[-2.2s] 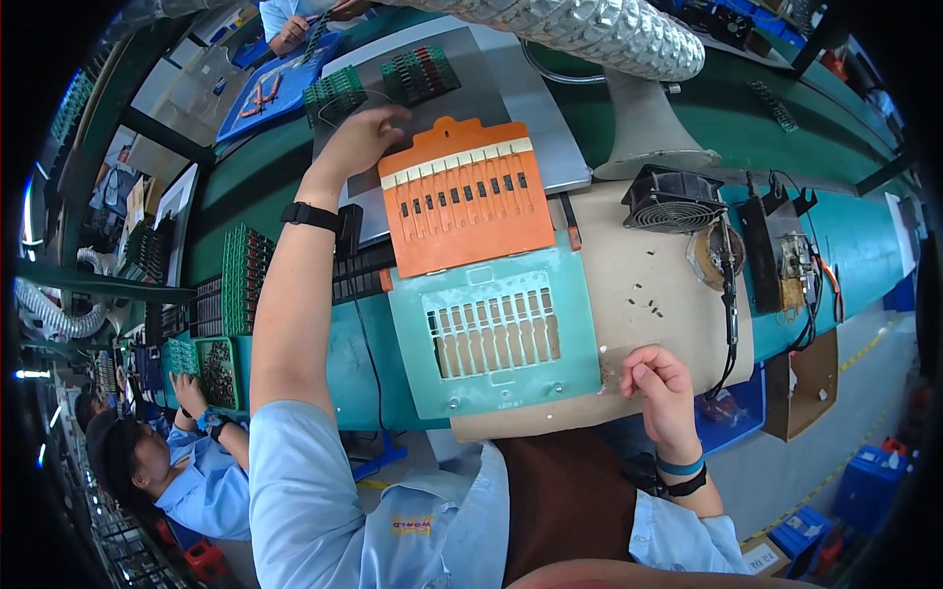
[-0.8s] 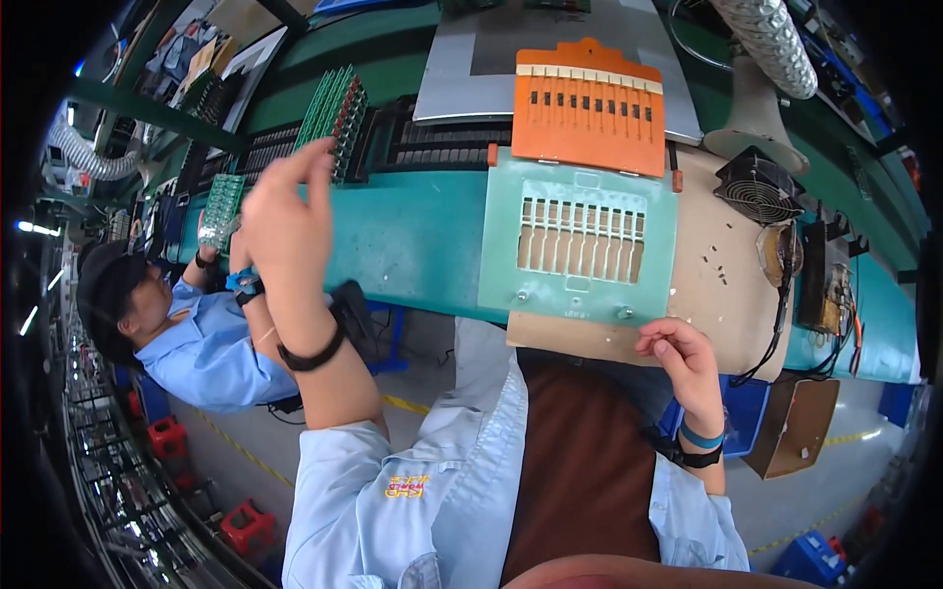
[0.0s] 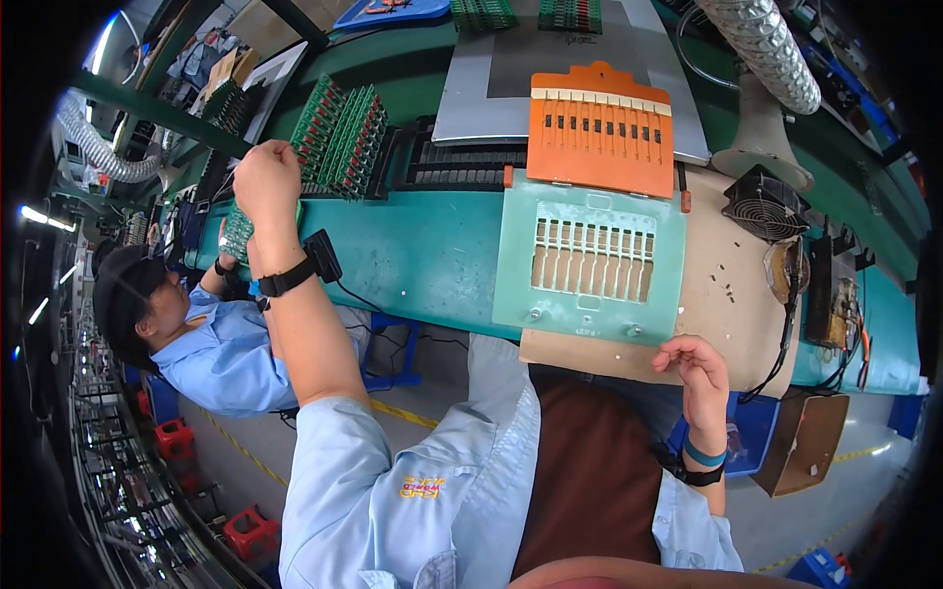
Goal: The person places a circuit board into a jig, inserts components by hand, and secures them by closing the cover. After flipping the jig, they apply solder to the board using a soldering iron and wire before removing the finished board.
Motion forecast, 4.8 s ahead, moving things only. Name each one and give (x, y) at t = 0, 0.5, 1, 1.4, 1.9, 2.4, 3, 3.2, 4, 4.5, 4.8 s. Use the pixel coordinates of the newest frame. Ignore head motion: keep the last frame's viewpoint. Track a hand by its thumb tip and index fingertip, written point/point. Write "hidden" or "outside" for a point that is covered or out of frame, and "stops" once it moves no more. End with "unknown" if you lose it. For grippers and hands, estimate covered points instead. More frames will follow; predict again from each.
green circuit board panel: (312, 124) (366, 157) (589, 267) (594, 251) (596, 259) (595, 262) (591, 265) (594, 266) (585, 257) stops
thin solder wire: (248, 174) (274, 312) (387, 308) (424, 284) (422, 295) (424, 294) (433, 280) (442, 276) (439, 253) (439, 248) (454, 242)
left hand: (286, 149)/(283, 148) (314, 200)/(313, 191) (503, 291)/(526, 295) (524, 298)/(549, 286) (521, 299)/(546, 286) (521, 302)/(543, 292) (519, 274)/(534, 234) (512, 278)/(536, 237) (532, 252)/(538, 244) (529, 249)/(527, 242) (545, 247)/(546, 241)
right hand: (682, 368)/(665, 347) (679, 338)/(661, 334) (685, 288)/(656, 291) (659, 285)/(650, 290) (658, 293)/(651, 295) (656, 306)/(660, 283) (647, 308)/(662, 266) (651, 309)/(668, 264) (656, 271)/(658, 266) (653, 271)/(654, 267) (640, 267)/(641, 263)

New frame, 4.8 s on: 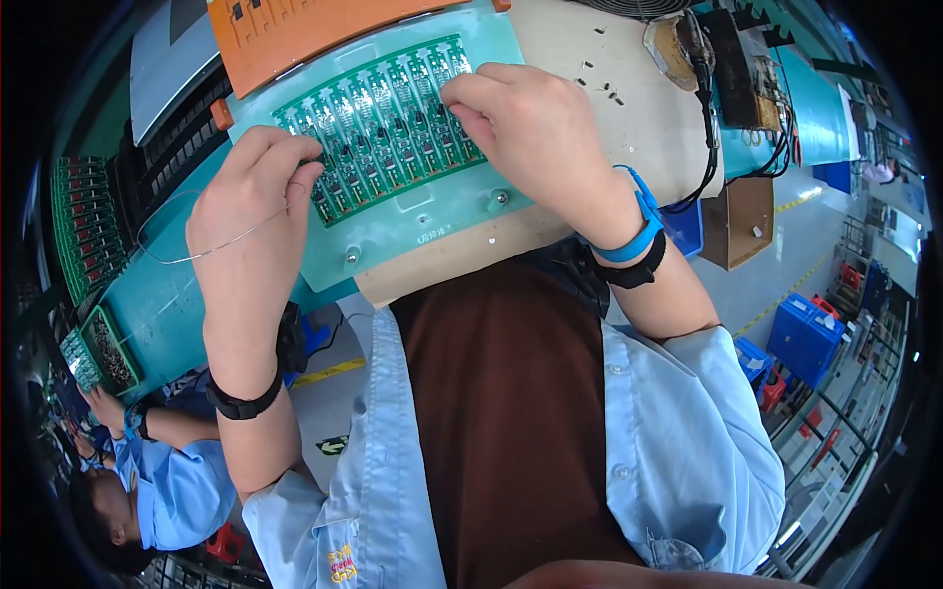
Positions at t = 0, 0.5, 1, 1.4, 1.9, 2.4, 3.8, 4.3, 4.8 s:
thin solder wire: (197, 256) (216, 229) (212, 227) (184, 296) (184, 299) (200, 222) (199, 211) (208, 244) (210, 271)
left hand: (308, 163)/(306, 155) (335, 151)/(335, 148) (336, 154)/(332, 148) (282, 184)/(278, 173) (276, 197)/(271, 187) (305, 170)/(297, 166) (309, 162)/(308, 155) (327, 156)/(331, 145) (319, 169)/(319, 161)
right hand: (459, 106)/(459, 101) (442, 112)/(442, 107) (435, 115)/(435, 110) (421, 118)/(420, 115) (407, 119)/(407, 116) (394, 125)/(394, 123) (533, 150)/(516, 136) (534, 159)/(522, 144) (528, 161)/(519, 147)

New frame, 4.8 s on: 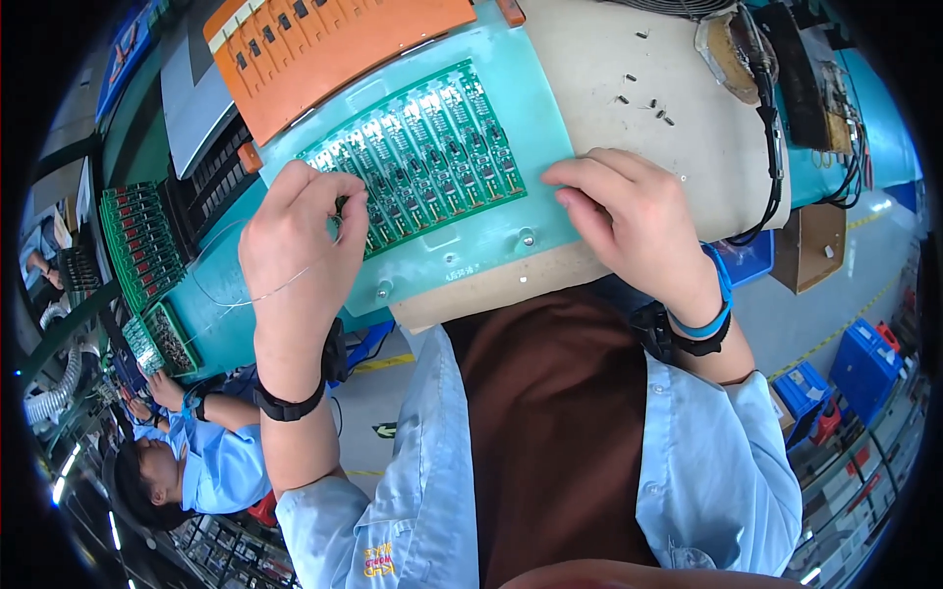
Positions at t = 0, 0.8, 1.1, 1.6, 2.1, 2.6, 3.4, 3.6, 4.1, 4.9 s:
orange hinged jig cover: (332, 44) (332, 44) (345, 24) (354, 78) (388, 153) (389, 156) (402, 142) stops
thin solder wire: (253, 299) (158, 218) (140, 141) (183, 281) (253, 303) (270, 282) (307, 204) (316, 198) (321, 194) (297, 240)
left hand: (354, 200)/(353, 194) (230, 175)/(222, 151) (248, 77)/(235, 59) (254, 178)/(242, 152) (321, 252)/(306, 220) (347, 249)/(323, 203) (383, 208)/(363, 166) (388, 205)/(366, 163) (396, 212)/(381, 173) (384, 234)/(359, 186)
right hand: (570, 191)/(558, 177) (571, 188)/(560, 175) (575, 179)/(560, 170) (602, 161)/(584, 148) (539, 161)/(534, 141) (531, 168)/(534, 122) (535, 147)/(512, 120) (538, 153)/(519, 123) (421, 213)/(380, 193) (573, 162)/(556, 129)

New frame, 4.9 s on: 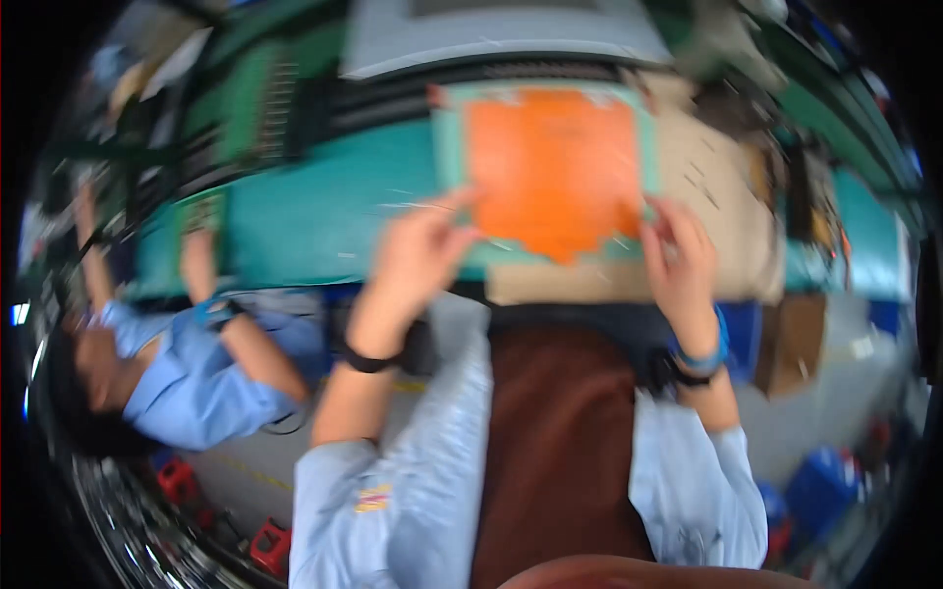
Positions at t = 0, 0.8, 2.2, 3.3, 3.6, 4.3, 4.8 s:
pale green slotted jig: (548, 177) (548, 173) (567, 172) stops
thin solder wire: (395, 206) (323, 197) (403, 179) (533, 223) (542, 221) (582, 262) (483, 217)
left hand: (475, 237)/(475, 187) (466, 204)/(435, 124) (485, 226)/(477, 177) (661, 254)/(650, 156) (662, 252)/(630, 153) (572, 263)/(586, 254) (452, 208)/(452, 201)
right hand: (646, 230)/(647, 200) (644, 236)/(661, 213) (653, 173)/(650, 136) (572, 293)/(568, 256) (600, 294)/(591, 290) (604, 276)/(609, 279) (698, 228)/(683, 221)

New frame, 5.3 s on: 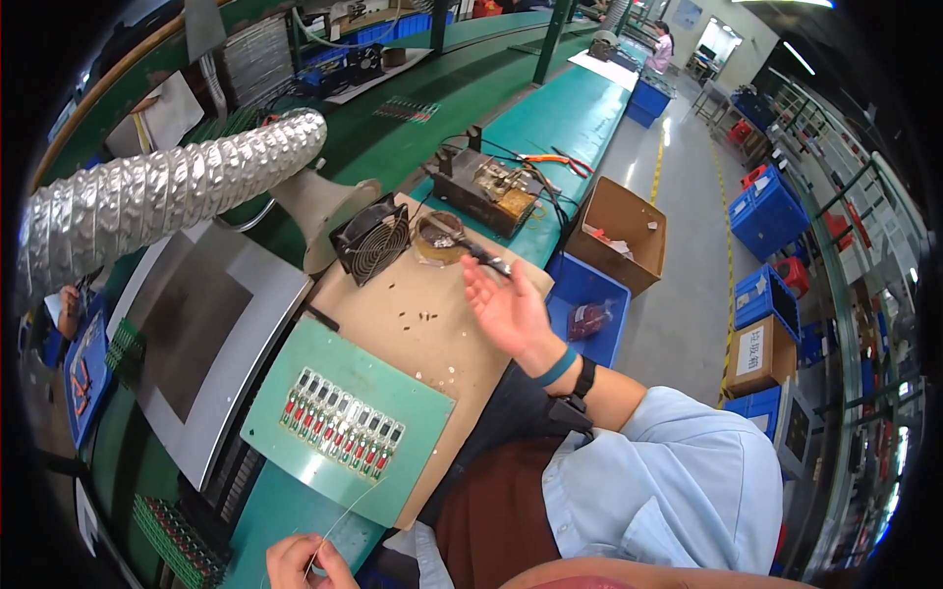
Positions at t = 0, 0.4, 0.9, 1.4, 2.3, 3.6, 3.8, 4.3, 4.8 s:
thin solder wire: (324, 539) (293, 532) (233, 516) (222, 465) (232, 458) (236, 456) (225, 464) (239, 465) (239, 463)
black soldering iron: (474, 250) (506, 257) (432, 324) (360, 407) (360, 411) (349, 407) stops
left hand: (319, 540)/(314, 538) (286, 538)/(281, 536) (230, 522)/(224, 517) (217, 471)/(206, 461) (226, 467)/(215, 453) (229, 463)/(218, 451) (220, 471)/(210, 459) (231, 474)/(218, 461) (232, 473)/(218, 458)
right hand: (516, 259)/(484, 253) (555, 273)/(528, 244) (491, 346)/(464, 293) (394, 442)/(370, 397) (396, 442)/(368, 401) (394, 443)/(366, 395) (401, 447)/(370, 399) stops

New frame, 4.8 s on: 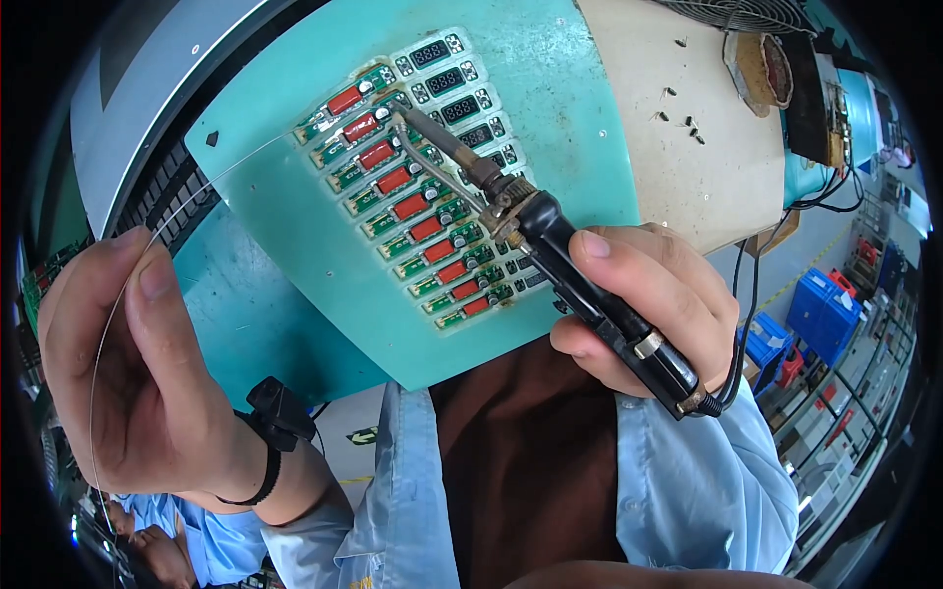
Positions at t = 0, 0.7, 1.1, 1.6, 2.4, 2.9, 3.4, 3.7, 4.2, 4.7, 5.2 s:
thin solder wire: (158, 233) (166, 227) (154, 245) (174, 246) (198, 241) (175, 262) (207, 258) (214, 252) (217, 244) (217, 272) (233, 264)
black soldering iron: (542, 236) (541, 240) (556, 244) (541, 255) (539, 255) (569, 267) (543, 269) (543, 270) (543, 272) (563, 283) (548, 287)
left hand: (136, 264)/(110, 232) (149, 255)/(122, 222) (133, 276)/(108, 251) (152, 274)/(132, 248) (170, 263)/(158, 232) (152, 293)/(130, 266) (184, 278)/(164, 253) (189, 268)/(173, 244) (191, 264)/(182, 239) (192, 289)/(171, 264) (211, 278)/(194, 256)
right hand: (545, 345)/(578, 232) (541, 347)/(575, 241) (547, 351)/(583, 246) (544, 347)/(577, 255) (545, 354)/(573, 260) (558, 366)/(602, 271) (546, 356)/(578, 271) unknown

